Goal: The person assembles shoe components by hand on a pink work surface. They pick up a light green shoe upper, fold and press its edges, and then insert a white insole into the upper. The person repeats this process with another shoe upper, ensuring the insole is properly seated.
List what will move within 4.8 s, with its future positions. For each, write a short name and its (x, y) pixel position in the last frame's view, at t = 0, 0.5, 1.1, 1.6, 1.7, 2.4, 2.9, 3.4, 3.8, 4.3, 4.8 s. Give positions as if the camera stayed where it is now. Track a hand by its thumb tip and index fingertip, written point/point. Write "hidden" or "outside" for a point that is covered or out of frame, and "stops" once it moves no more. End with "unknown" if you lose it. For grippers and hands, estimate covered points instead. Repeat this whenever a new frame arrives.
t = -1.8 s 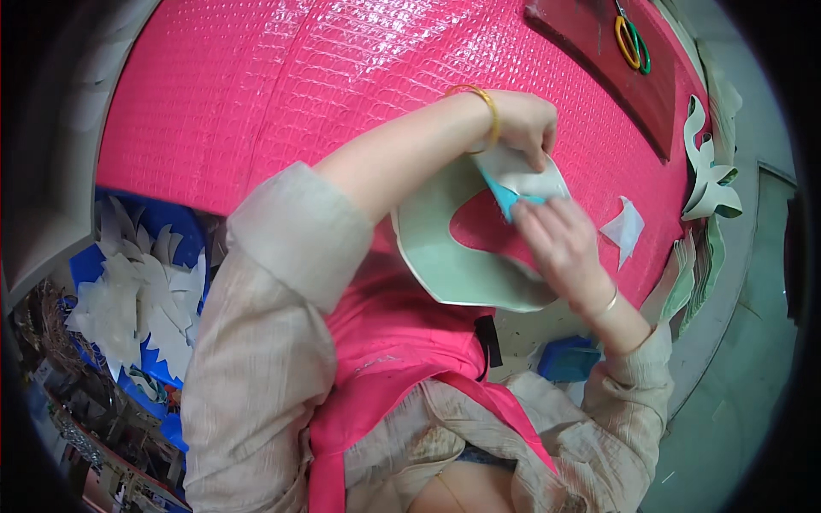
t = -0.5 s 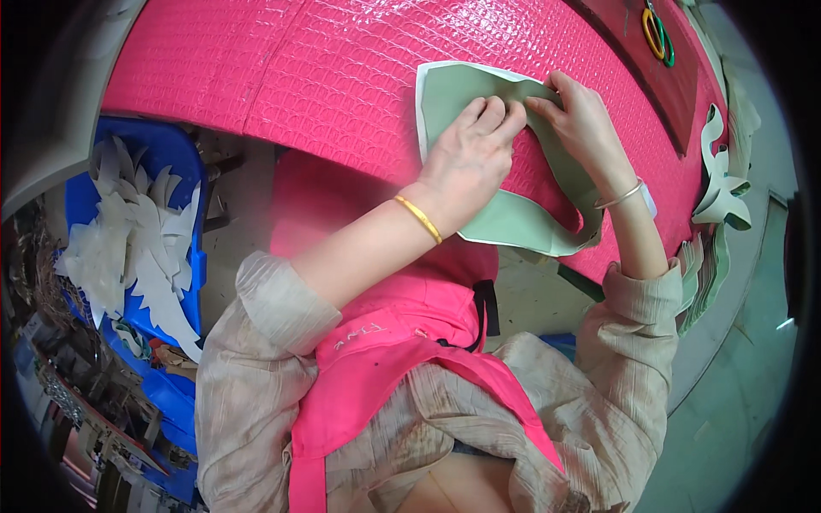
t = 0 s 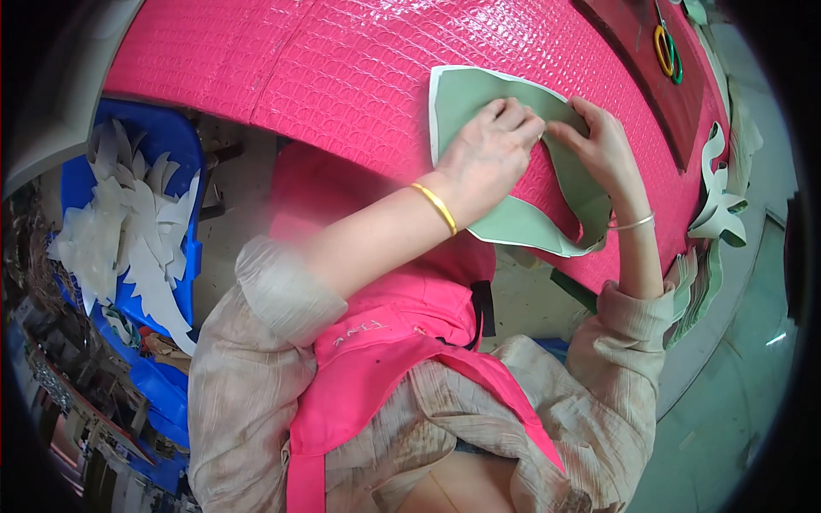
light green shoe upper: (507, 128) (507, 122) (518, 138) (519, 143) (514, 145) (501, 119) (512, 127) (537, 77) (571, 54) (557, 66) (630, 149)
left hand: (517, 153)/(533, 122) (523, 159)/(541, 128) (516, 165)/(537, 150) (513, 166)/(540, 147) (512, 168)/(540, 149) (407, 142)/(437, 118) (434, 86)/(445, 53) (521, 32)/(521, 43) (555, 1)/(548, 23) (547, 4)/(540, 16) (574, 160)/(553, 145)
right hand: (551, 126)/(567, 111) (554, 138)/(567, 107) (555, 214)/(557, 169) (542, 241)/(531, 202) (545, 240)/(539, 199) (562, 142)/(567, 92) (488, 282)/(495, 219) (557, 162)/(574, 135) (526, 92)/(538, 131) (475, 271)/(496, 229) (652, 146)/(630, 123)

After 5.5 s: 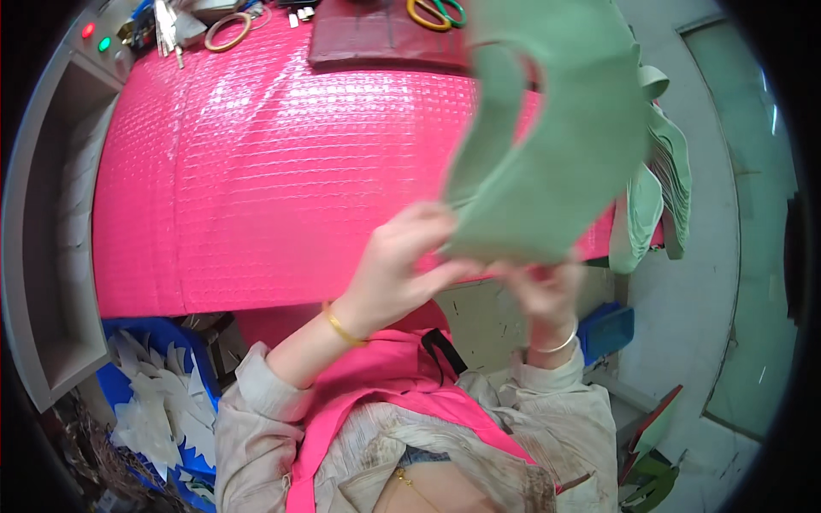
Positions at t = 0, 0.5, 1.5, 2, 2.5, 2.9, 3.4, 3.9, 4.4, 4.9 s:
light green shoe upper: (558, 135) (640, 196) stops
shoe upper with white, blue and green lining: (652, 82) (652, 82) (422, 117) (301, 193) (327, 150) (327, 150) (327, 150) (334, 204) (275, 264) (272, 282)
white triangular toe reinforcement piece: (515, 180) (515, 180) (515, 180) (515, 180) (524, 186) (545, 152) (532, 182) (424, 110) (289, 195) (254, 237)
small white teardrop-shaped piece: hidden (540, 206) (540, 206) (540, 206) (535, 208) (631, 258) (553, 211) stops
left hand: (461, 265)/(462, 227) (467, 267)/(473, 256) (348, 38)/(398, 64) (277, 150)/(279, 124) (515, 176)/(505, 171) (518, 129)/(512, 131) (542, 189)/(509, 159) (286, 143)/(279, 151) (249, 267)/(236, 236) (232, 250)/(238, 263)
right hand: (544, 224)/(558, 200) (638, 201)/(636, 205) (463, 168)/(458, 164) (512, 160)/(509, 135) (523, 169)/(527, 158) (665, 272)/(657, 266) (549, 137)/(550, 104) (431, 109)/(413, 117) (286, 184)/(278, 206) (260, 209)/(281, 213)

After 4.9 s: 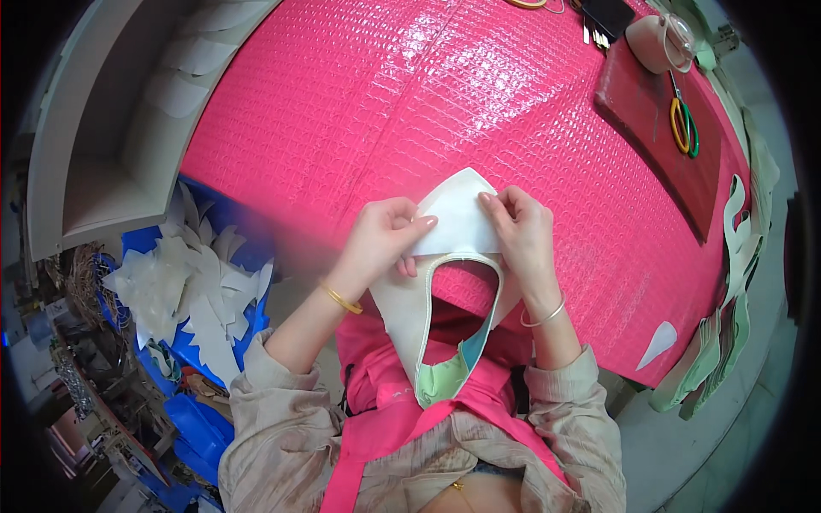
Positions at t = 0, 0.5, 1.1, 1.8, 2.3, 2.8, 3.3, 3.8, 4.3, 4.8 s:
shoe upper with white, blue and green lining: (443, 269) (442, 269) (456, 273) (439, 274) (445, 275) (450, 267) (480, 200) (477, 124) stops
white triangular toe reinforcement piece: (458, 218) (456, 217) (475, 208) (457, 217) (458, 217) (460, 212) (503, 134) (486, 63) stops
long white reinforcement strip: (174, 94) (174, 94) (174, 94) (174, 94) (174, 94) (174, 94) (174, 94) (157, 96) (130, 101) (92, 265)
left hand: (432, 219)/(423, 231) (426, 217)/(407, 227) (461, 253)/(484, 223) (365, 245)/(374, 205) (388, 261)/(421, 253) (400, 268)/(426, 247) (273, 164)/(284, 156) (209, 94)/(194, 86) (120, 95)/(121, 96) (64, 246)/(79, 210)
right hand: (483, 196)/(495, 212) (484, 194)/(497, 210) (520, 240)/(538, 233) (510, 290)/(497, 246) (504, 289)/(499, 245) (502, 231)/(487, 189) (569, 155)/(559, 142) (588, 110)/(579, 86) (547, 154)/(532, 135) (220, 124)/(193, 202)

